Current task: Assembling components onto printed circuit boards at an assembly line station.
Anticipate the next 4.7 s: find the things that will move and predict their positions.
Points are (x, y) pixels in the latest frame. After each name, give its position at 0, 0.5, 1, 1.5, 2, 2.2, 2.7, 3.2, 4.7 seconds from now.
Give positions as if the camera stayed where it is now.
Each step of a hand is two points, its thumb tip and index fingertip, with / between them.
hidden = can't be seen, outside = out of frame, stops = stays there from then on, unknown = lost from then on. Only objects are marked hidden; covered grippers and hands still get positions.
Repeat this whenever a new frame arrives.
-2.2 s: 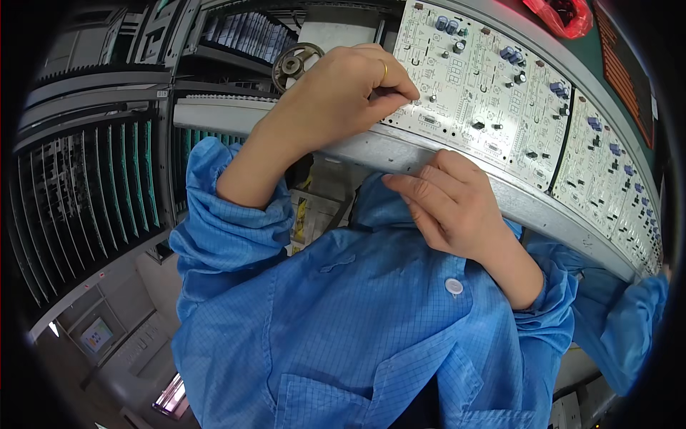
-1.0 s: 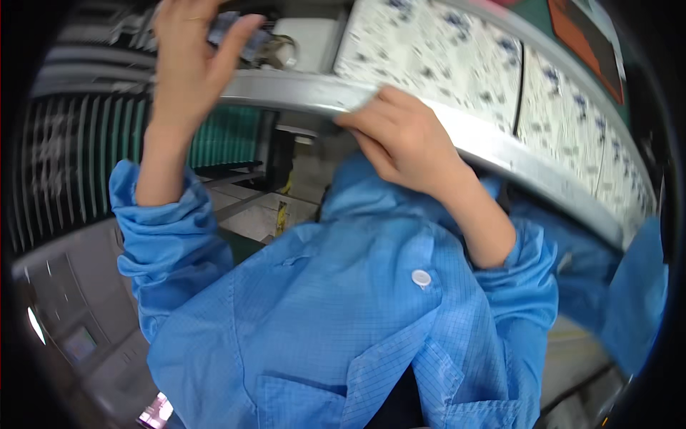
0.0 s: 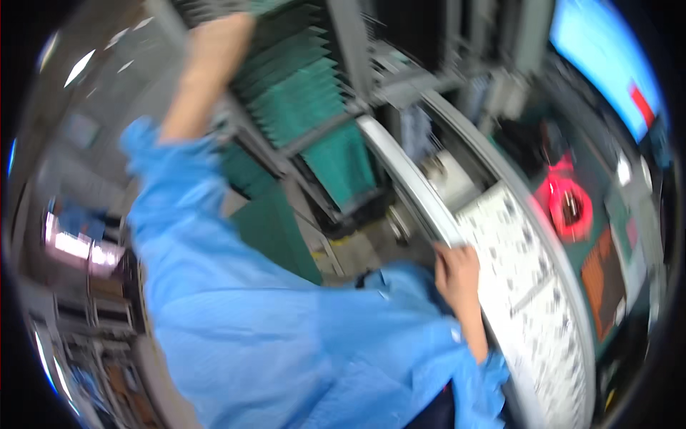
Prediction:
white circuit board panel: hidden (393, 114) (422, 162) (438, 170) (432, 180) (436, 173) (451, 177) stops
white circuit board panel: (502, 241) (502, 241) (502, 241) (502, 241) (508, 250) (508, 241) (518, 251) stops
white circuit board panel: (541, 327) (541, 327) (541, 327) (541, 327) (544, 302) (561, 286) (567, 298) stops
white circuit board panel: (563, 391) (563, 391) (563, 391) (563, 391) (582, 357) (594, 356) (575, 405) stops
left hand: (233, 30)/(232, 34) (379, 168)/(384, 158) (402, 103)/(402, 115) (424, 122)/(424, 131) (422, 126)/(422, 137) (434, 122)/(424, 126) (551, 207)/(555, 210) (555, 208)/(558, 205) (557, 192)/(557, 203)
right hand: (443, 258)/(438, 247) (424, 207)/(425, 183) (449, 197)/(450, 188) (456, 202)/(462, 198) (573, 251)/(583, 238) (597, 297)/(600, 292) (601, 278)/(604, 272) (593, 251)/(597, 247) (596, 293)/(597, 282)

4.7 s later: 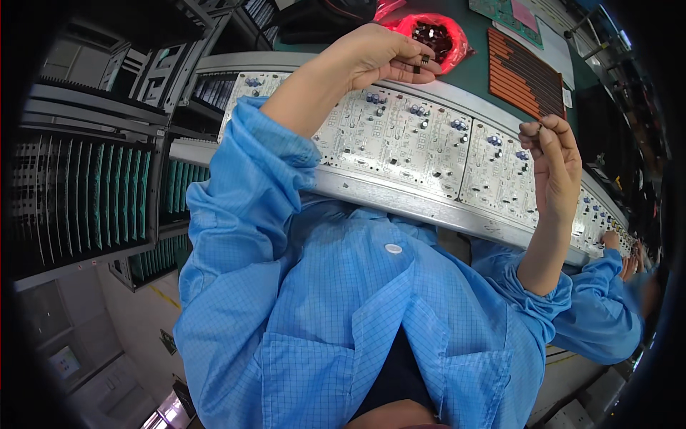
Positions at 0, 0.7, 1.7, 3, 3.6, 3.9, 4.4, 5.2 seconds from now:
small black electronic component: (424, 59) (345, 74) (222, 111) (229, 111) (238, 111) (297, 119) (315, 128) (317, 140)
small leaded electronic component: (539, 124) (427, 104) (350, 99) (352, 100) hidden hidden hidden hidden
left hand: (421, 45)/(429, 53) (342, 69)/(350, 71) (218, 117)/(215, 113) (224, 119)/(223, 114) (230, 116)/(230, 113) (290, 121)/(291, 120) (309, 128)/(310, 123) (313, 138)/(315, 134)
right hand: (550, 135)/(542, 120) (434, 103)/(428, 92) (357, 105)/(356, 97) (362, 113)/(352, 102) (543, 93)/(541, 87) (545, 93)/(544, 86) (516, 78)/(512, 67) unknown

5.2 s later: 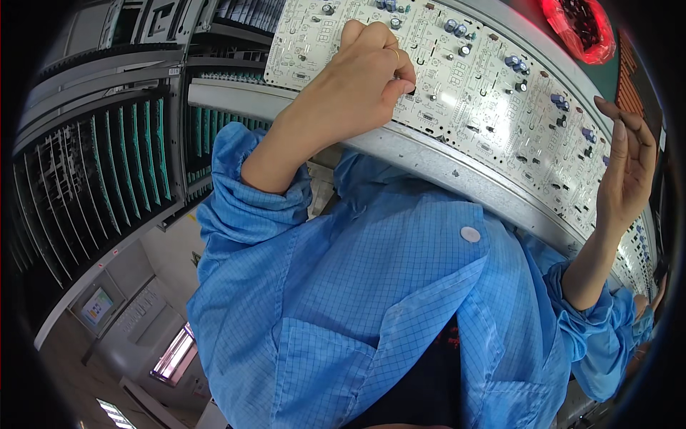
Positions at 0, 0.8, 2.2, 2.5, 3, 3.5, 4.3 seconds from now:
small black electronic component: (412, 91) (414, 93) (447, 103) stops
small leaded electronic component: hidden (610, 118) (434, 26) (428, 26) (425, 26) (427, 28) (433, 34)
left hand: (405, 85)/(409, 80) (407, 90)/(410, 83) (264, 43)/(256, 23) (264, 46)/(257, 26) (264, 51)/(260, 31) (266, 53)/(260, 34) (267, 57)/(265, 37)

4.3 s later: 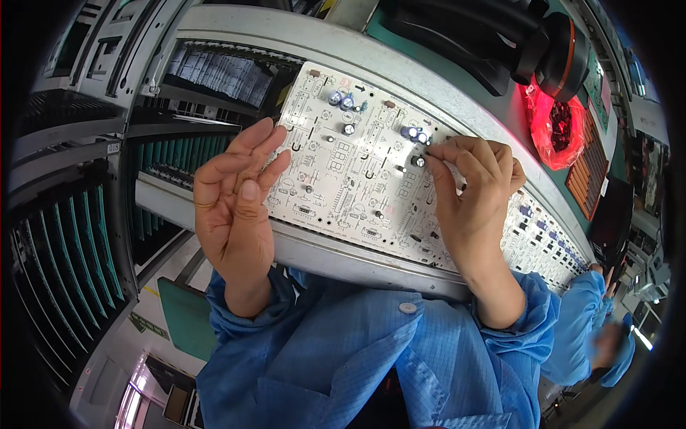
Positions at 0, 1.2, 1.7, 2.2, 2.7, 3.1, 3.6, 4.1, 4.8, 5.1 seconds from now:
small leaded electronic component: hidden hidden hidden hidden hidden hidden hidden hidden (604, 164) (580, 195)
right hand: (438, 163)/(442, 155) (438, 167)/(440, 154) (439, 169)/(442, 156) (440, 170)/(444, 159) (436, 179)/(432, 162) (492, 189)/(482, 156) (595, 195)/(601, 191) (590, 172)/(590, 168) (604, 170)/(604, 163) (581, 203)/(584, 190)

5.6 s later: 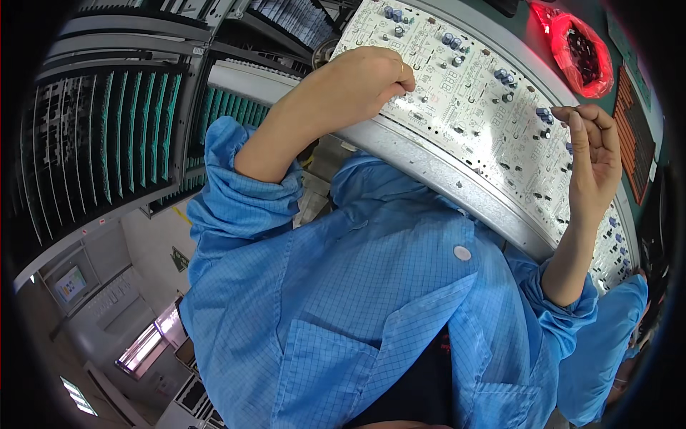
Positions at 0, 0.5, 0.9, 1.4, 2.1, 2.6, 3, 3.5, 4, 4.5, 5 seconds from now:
white circuit board panel: (439, 86) (439, 86) (439, 86) (439, 86) (439, 86) (439, 86) (439, 86) (452, 93) stops
white circuit board panel: (552, 177) (552, 177) (552, 177) (552, 177) (552, 177) (552, 177) (552, 177) (576, 172) (561, 170) stops
small black electronic component: hidden hidden hidden hidden hidden (550, 68) (461, 44) outside outside outside hidden
small leaded electronic component: (570, 112) (566, 110) (571, 114) (532, 125) (513, 139) (521, 124) (537, 114) (453, 46) (423, 40) stops
left hand: (405, 88)/(408, 84) (407, 93)/(409, 86) (404, 101)/(414, 94) (514, 59)/(518, 55) (569, 58)/(570, 52) (543, 73)/(547, 60) (457, 42)/(458, 36) outside outside outside outside
right hand: (574, 121)/(576, 107) (571, 121)/(572, 105) (572, 123)/(570, 105) (535, 137)/(535, 121) (518, 153)/(517, 137) (522, 136)/(523, 121) (540, 122)/(538, 105) (466, 56)/(468, 43) (434, 48)/(434, 37) (438, 45)/(438, 37) (438, 42)/(438, 34)

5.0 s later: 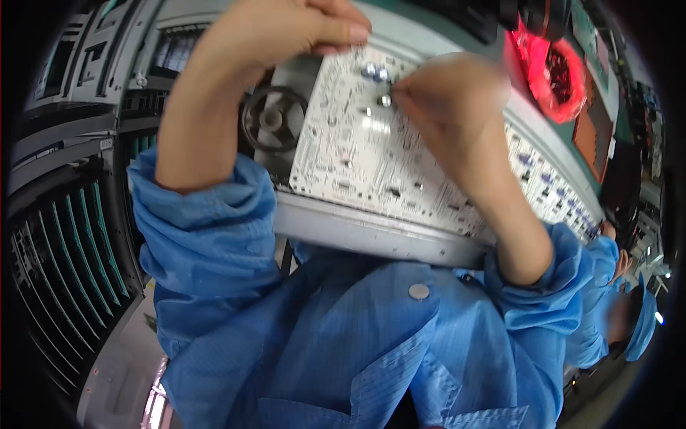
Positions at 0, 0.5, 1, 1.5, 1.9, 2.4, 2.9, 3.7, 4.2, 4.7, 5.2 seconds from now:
small black electronic component: hidden hidden hidden (313, 111) (333, 137) (338, 143) (334, 157) (337, 154) (334, 152) (336, 156) hidden
left hand: (366, 30)/(364, 32) (360, 14)/(358, 16) (361, 9)/(358, 11) (300, 113)/(306, 100) (324, 139)/(328, 127) (325, 143)/(330, 133) (323, 157)/(327, 149) (323, 153)/(326, 146) (321, 148)/(326, 138) (325, 153)/(331, 145) (324, 160)/(337, 159)
right hand: (410, 95)/(410, 84) (412, 99)/(413, 91) (414, 100)/(412, 87) (412, 247)/(396, 240) (383, 270)/(361, 266) (380, 270)/(357, 262) stops

